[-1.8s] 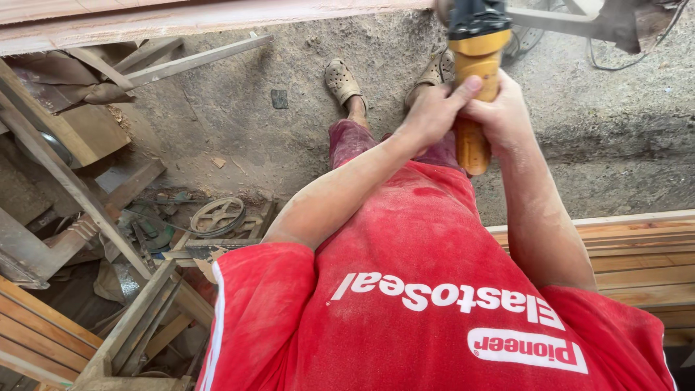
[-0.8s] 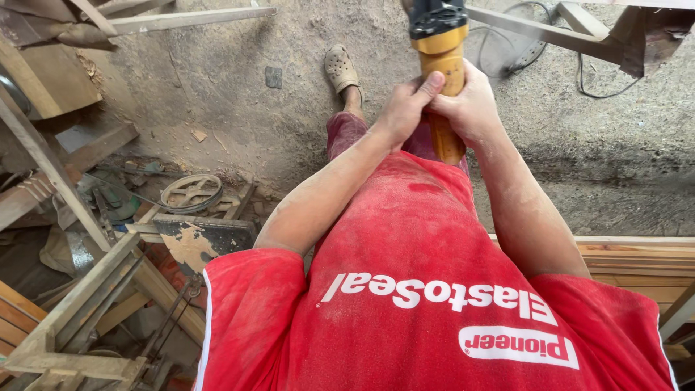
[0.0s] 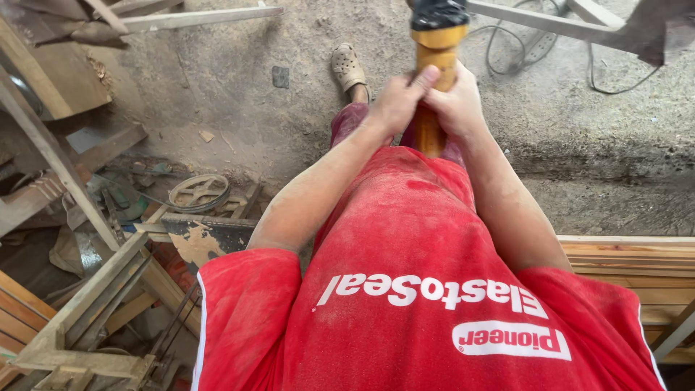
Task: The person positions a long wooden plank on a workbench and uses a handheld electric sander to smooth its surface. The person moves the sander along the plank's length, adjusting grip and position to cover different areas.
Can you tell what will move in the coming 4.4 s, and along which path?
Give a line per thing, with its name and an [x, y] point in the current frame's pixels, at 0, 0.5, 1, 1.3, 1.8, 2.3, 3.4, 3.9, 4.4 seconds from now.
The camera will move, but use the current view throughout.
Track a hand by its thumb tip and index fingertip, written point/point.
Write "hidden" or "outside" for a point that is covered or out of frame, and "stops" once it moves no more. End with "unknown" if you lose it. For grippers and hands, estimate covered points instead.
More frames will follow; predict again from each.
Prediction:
yellow and black corded electric sander: [437, 54] [370, 50] [465, 68] [397, 67] [482, 72] [520, 88] [596, 86] [522, 55] [631, 76]
left hand: [432, 68]/[438, 74] [363, 67]/[384, 77] [458, 76]/[445, 89] [366, 67]/[362, 65] outside outside outside outside outside
right hand: [419, 84]/[424, 62] [353, 86]/[362, 65] [440, 86]/[448, 69] [389, 98]/[397, 70] [453, 90]/[464, 70] [499, 91]/[507, 75] [575, 87]/[577, 70] [504, 93]/[508, 64] [604, 92]/[608, 71]

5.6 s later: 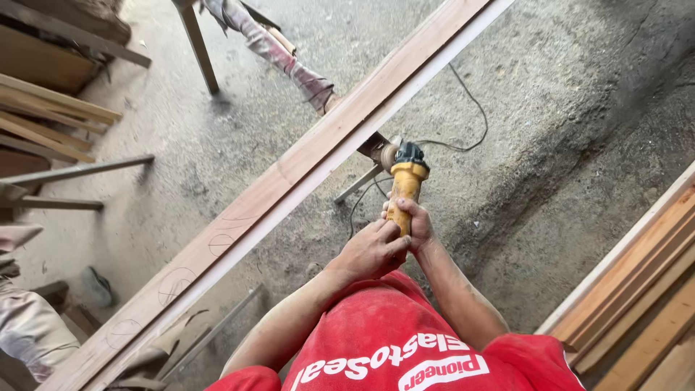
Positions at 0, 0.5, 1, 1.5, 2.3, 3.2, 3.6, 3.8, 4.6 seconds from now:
yellow and black corded electric sander: [406, 185] [393, 251] [422, 317] [488, 315] [323, 318] outside outside outside outside
left hand: [400, 258]/[403, 245] [338, 323]/[350, 284] [306, 317]/[302, 308] [279, 364]/[274, 360] outside/[254, 388] outside outside outside outside
right hand: [401, 202]/[392, 194] [396, 246]/[382, 240] [432, 312]/[411, 304] [495, 310]/[475, 298] [327, 325]/[313, 312] outside outside outside outside

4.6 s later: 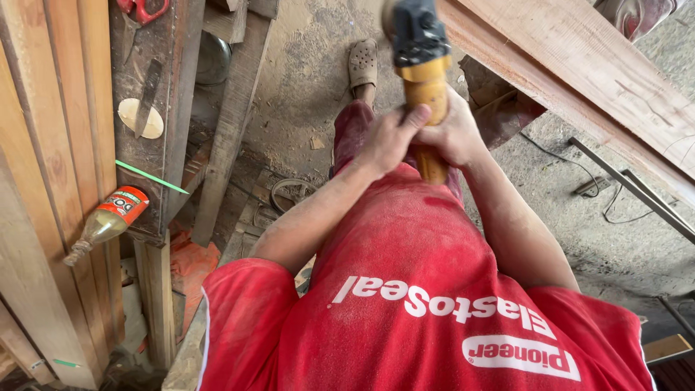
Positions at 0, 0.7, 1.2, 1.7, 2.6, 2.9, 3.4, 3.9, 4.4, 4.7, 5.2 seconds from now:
yellow and black corded electric sander: [424, 81] [396, 71] [430, 84] [520, 150] [517, 152] [580, 187] [621, 222] [576, 195] [623, 226] [595, 208] [619, 226]
left hand: [424, 111]/[429, 113] [391, 98]/[399, 98] [427, 112]/[428, 119] [518, 170]/[501, 174] [515, 169]/[502, 171] [571, 199]/[556, 199] [616, 231]/[588, 224] [571, 207]/[553, 205] [615, 235]/[585, 228] [592, 222]/[566, 217] [610, 236]/[579, 229]
right hand: [409, 131]/[415, 92] [376, 119]/[383, 77] [412, 134]/[421, 99] [499, 187]/[509, 159] [502, 188]/[514, 157] [563, 217]/[572, 192] [611, 242]/[619, 224] [574, 226]/[577, 202] [613, 241]/[616, 225] [590, 235]/[597, 213] [605, 242]/[612, 227]

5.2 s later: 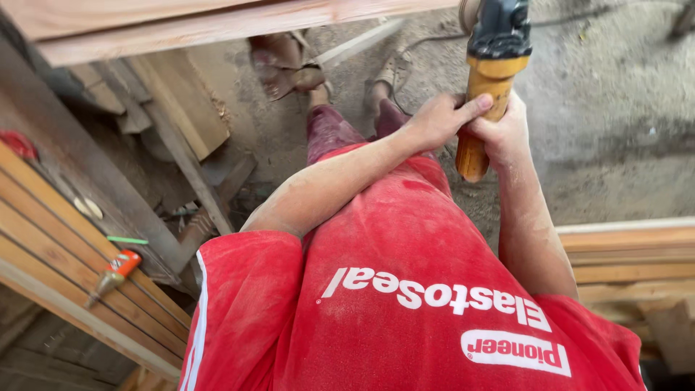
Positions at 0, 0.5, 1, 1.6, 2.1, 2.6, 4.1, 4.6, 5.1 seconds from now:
yellow and black corded electric sander: [492, 78] [292, 92] [355, 82] [224, 88] [176, 92] [202, 89] [236, 83] [347, 81] [282, 96]
left hand: [483, 99]/[475, 110] [294, 107]/[322, 108] [350, 102]/[368, 110] [222, 105]/[264, 103] [167, 109]/[216, 100] [199, 107]/[241, 102] [240, 99]/[276, 102] [351, 99]/[371, 104] [279, 115]/[305, 113]
right hand: [464, 114]/[474, 88] [292, 128]/[297, 97] [336, 119]/[343, 94] [229, 125]/[229, 96] [181, 127]/[181, 98] [200, 126]/[200, 99] [233, 123]/[233, 96] [337, 121]/[341, 95] [276, 132]/[278, 108]

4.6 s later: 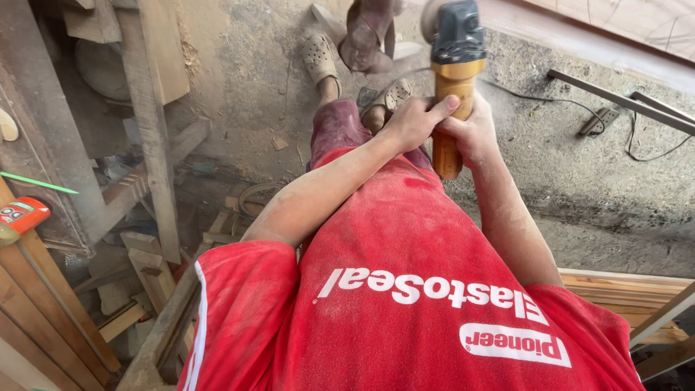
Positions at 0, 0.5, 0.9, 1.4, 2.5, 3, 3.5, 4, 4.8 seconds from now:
yellow and black corded electric sander: [455, 83] [388, 71] [204, 11] [224, 8] [300, 43] [448, 91] [367, 57] outside outside
left hand: [456, 101]/[451, 111] [385, 90]/[387, 98] [198, 26]/[241, 48] [218, 28]/[253, 48] [291, 59]/[311, 76] [443, 108]/[434, 115] [363, 76]/[371, 83] outside/[203, 11] outside/[203, 22]
right hand: [438, 116]/[445, 94] [370, 106]/[376, 83] [189, 50]/[197, 22] [207, 51]/[219, 23] [273, 74]/[290, 47] [427, 116]/[437, 95] [349, 94]/[357, 64] [154, 18]/outside [147, 23]/outside

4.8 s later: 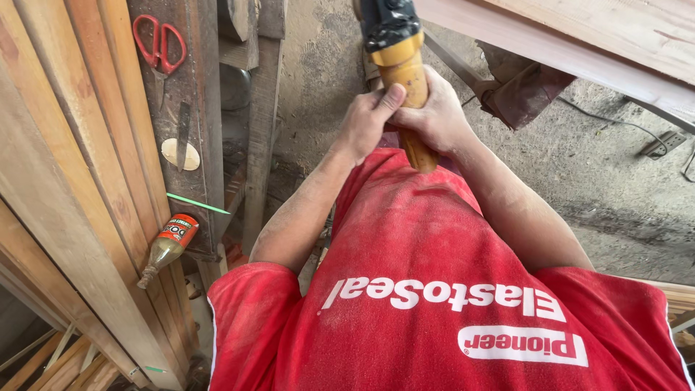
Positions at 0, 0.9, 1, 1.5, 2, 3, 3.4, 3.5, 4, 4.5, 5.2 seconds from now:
yellow and black corded electric sander: [401, 67] [634, 152] [662, 165] [635, 167] [674, 186] outside outside outside outside outside [643, 165]
left hand: [397, 90]/[410, 97] [630, 169]/[603, 170] [657, 179]/[624, 181] [621, 178]/[598, 173] [660, 191]/[622, 186] [626, 31]/outside [634, 36]/outside [638, 37]/outside [640, 37]/outside [635, 34]/outside [503, 30]/outside
right hand: [389, 112]/[397, 80] [618, 185]/[624, 160] [648, 194]/[654, 171] [635, 198]/[640, 172] [667, 201]/[674, 181] outside outside outside outside outside [620, 198]/[626, 169]

